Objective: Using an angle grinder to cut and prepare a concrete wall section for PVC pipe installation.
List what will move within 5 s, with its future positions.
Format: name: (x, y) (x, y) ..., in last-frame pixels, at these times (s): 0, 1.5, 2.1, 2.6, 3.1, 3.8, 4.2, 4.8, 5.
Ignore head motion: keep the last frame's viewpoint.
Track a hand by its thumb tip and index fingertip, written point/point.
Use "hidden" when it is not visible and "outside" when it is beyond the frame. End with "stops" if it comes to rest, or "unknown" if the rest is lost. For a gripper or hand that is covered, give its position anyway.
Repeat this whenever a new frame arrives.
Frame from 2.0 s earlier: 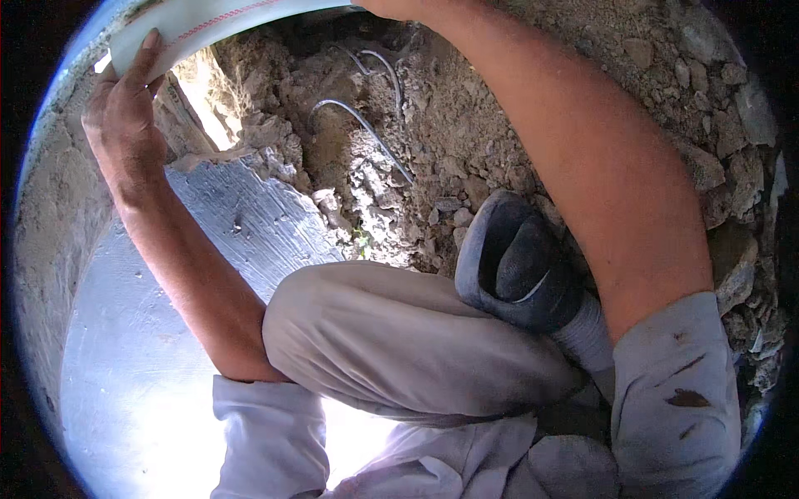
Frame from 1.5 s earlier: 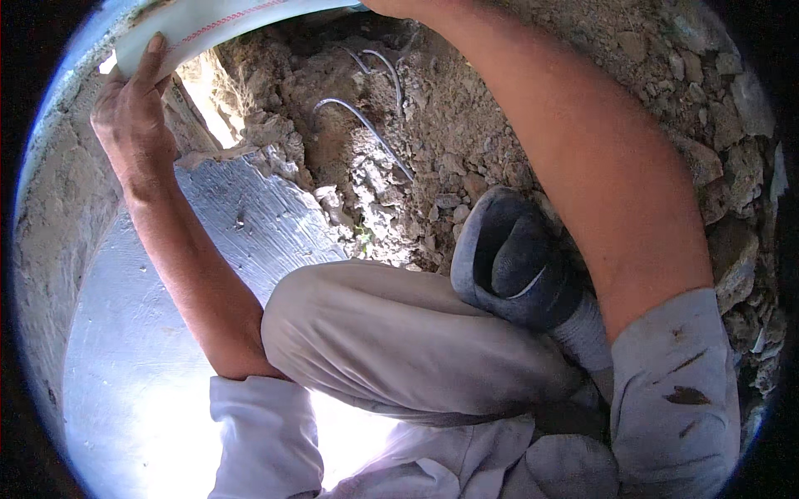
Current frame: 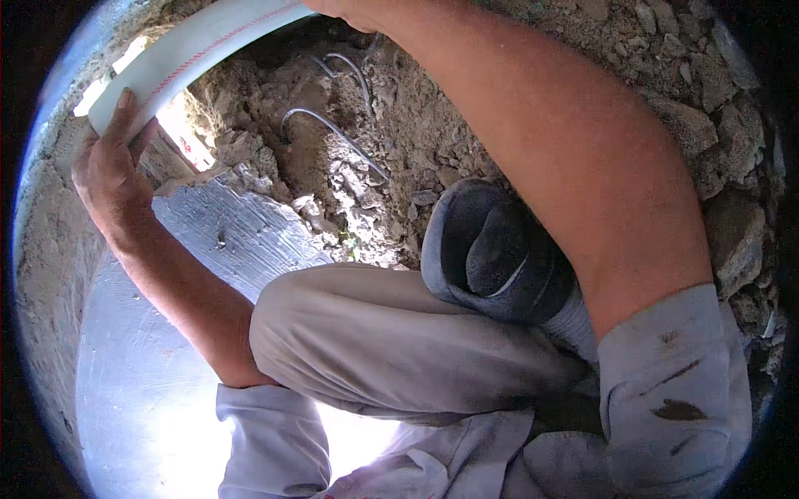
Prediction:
white PVC pipe with gray elbow: (215, 37) (180, 61) (148, 79) (218, 24) (183, 35) (163, 44) (165, 40) stops
left hand: (127, 92)/(127, 94) (125, 76)/(124, 78) (132, 128)/(110, 82) (140, 68)/(124, 78) (124, 61)/(115, 66) (95, 103)/(92, 111) (99, 97)/(92, 111) (100, 93)/(95, 100) (102, 92)/(96, 97)
right hand: outside outside outside (327, 0)/(337, 0) outside outside outside outside outside

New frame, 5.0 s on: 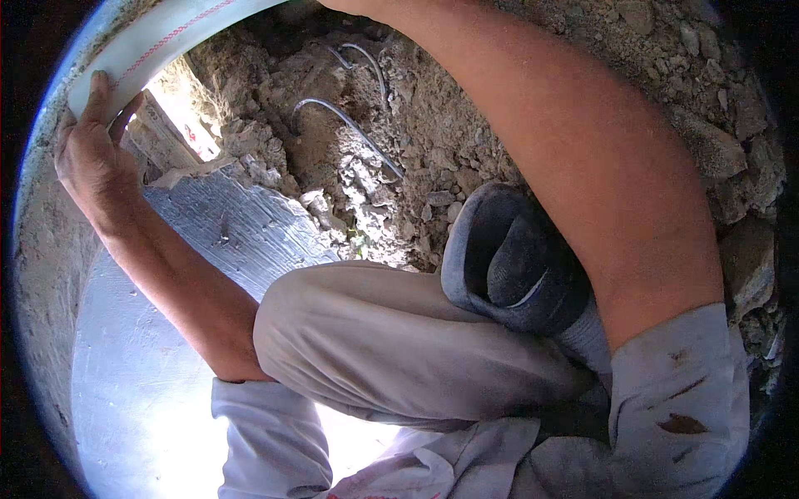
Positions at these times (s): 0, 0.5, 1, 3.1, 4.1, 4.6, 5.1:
white PVC pipe with gray elbow: (175, 25) (180, 30) (201, 26) (100, 104) outside hidden hidden
left hand: (103, 76)/(97, 82) (113, 67)/(106, 75) (133, 77)/(122, 71) unknown

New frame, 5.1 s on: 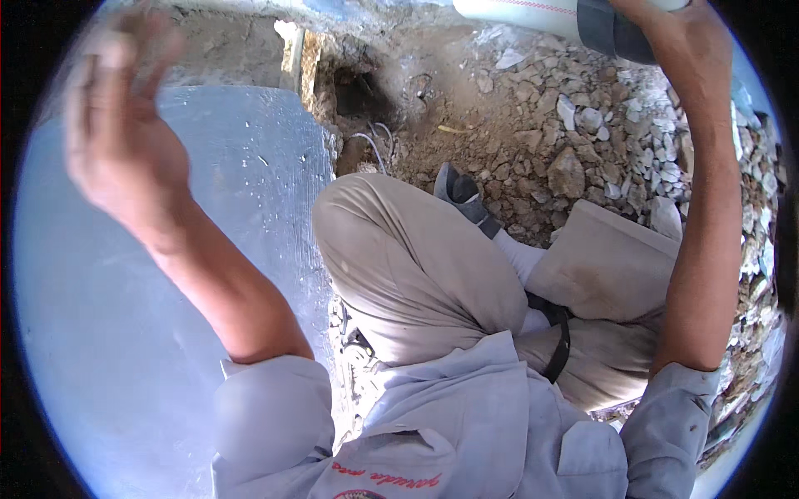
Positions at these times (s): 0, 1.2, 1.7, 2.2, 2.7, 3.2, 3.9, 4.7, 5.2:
teal corded angle grinder: hidden hidden hidden hidden (716, 452) (716, 452) (720, 433) (482, 99) (473, 92)
left hand: (159, 50)/(158, 24) (342, 187)/(331, 174) (337, 192)/(326, 178) (338, 188)/(332, 174) (334, 169)/(324, 152) (341, 167)/(335, 156) (333, 202)/(307, 172) (576, 96)/(606, 102) (500, 121)/(527, 129)

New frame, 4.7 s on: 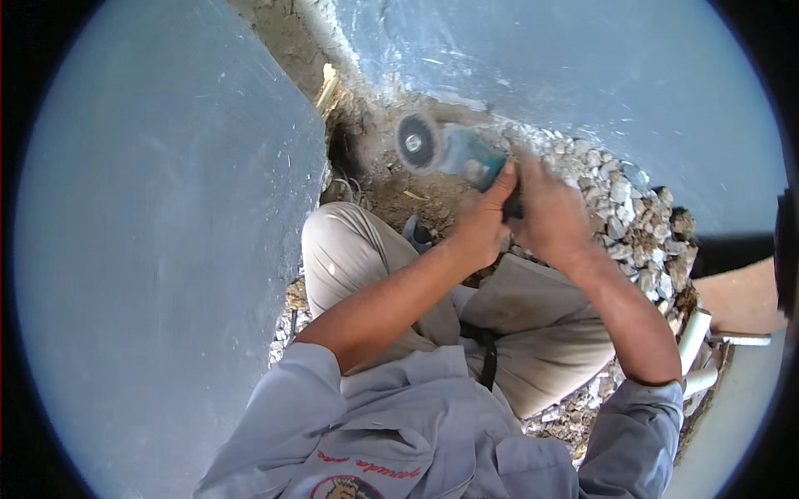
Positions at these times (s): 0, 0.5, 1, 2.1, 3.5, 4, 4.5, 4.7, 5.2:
teal corded angle grinder: (468, 158) (447, 163) (454, 159) (424, 163) (364, 164) (347, 164) (339, 169) stops
left hand: (509, 170)/(526, 177) (459, 184)/(472, 194) (466, 223)/(467, 201) (452, 203)/(449, 206) (467, 214)/(473, 193) (470, 201)/(473, 181) (470, 194)/(475, 178) (471, 190)/(472, 176) (464, 190)/(471, 173)
right hand: (522, 219)/(526, 149) (442, 162)/(439, 182) (440, 162)/(445, 172) (419, 183)/(424, 178) (373, 181)/(378, 156) (358, 183)/(362, 156) (357, 187)/(356, 159) stops

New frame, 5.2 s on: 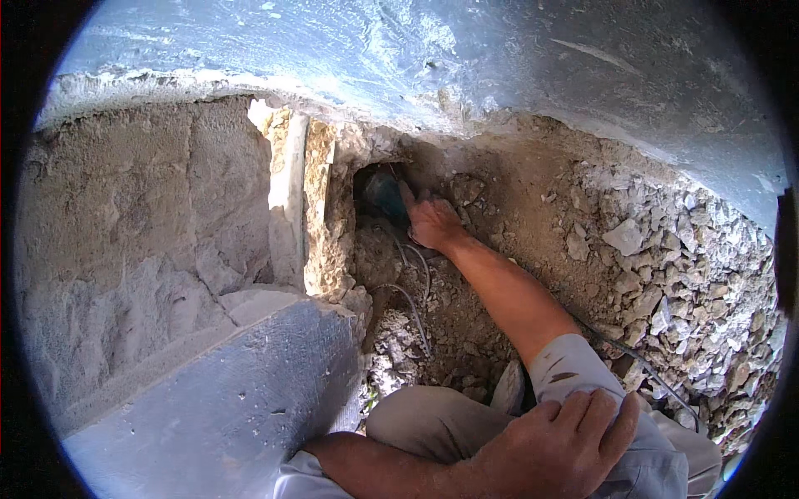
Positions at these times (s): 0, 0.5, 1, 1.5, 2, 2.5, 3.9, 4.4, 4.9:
left hand: (602, 446)/(629, 400) (600, 442)/(630, 395) (599, 438)/(624, 393) (599, 432)/(621, 391) (602, 425)/(619, 387) (598, 424)/(619, 388) (601, 426)/(615, 391) (598, 418)/(614, 383) (596, 421)/(613, 388)

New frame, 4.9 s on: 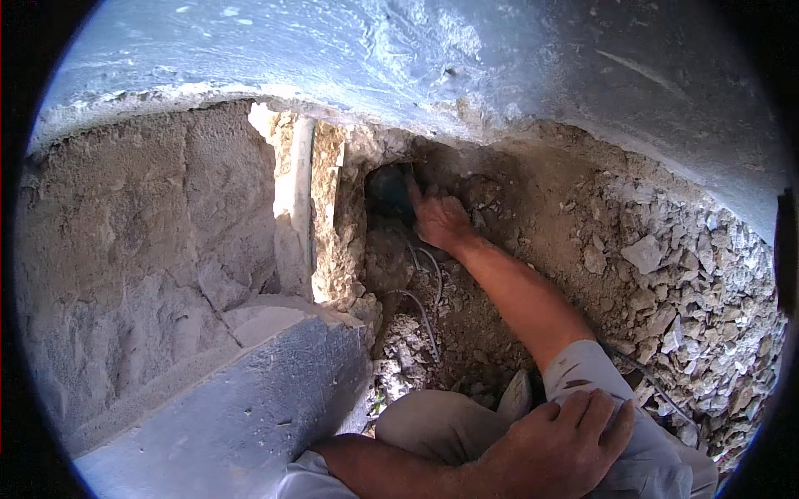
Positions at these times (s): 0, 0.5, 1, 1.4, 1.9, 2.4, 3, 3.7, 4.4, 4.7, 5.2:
right hand: (427, 218)/(415, 175) (427, 220)/(413, 172) (428, 213)/(415, 173) (427, 214)/(415, 170) (422, 208)/(411, 176) (426, 209)/(415, 171) (417, 214)/(409, 174) stops

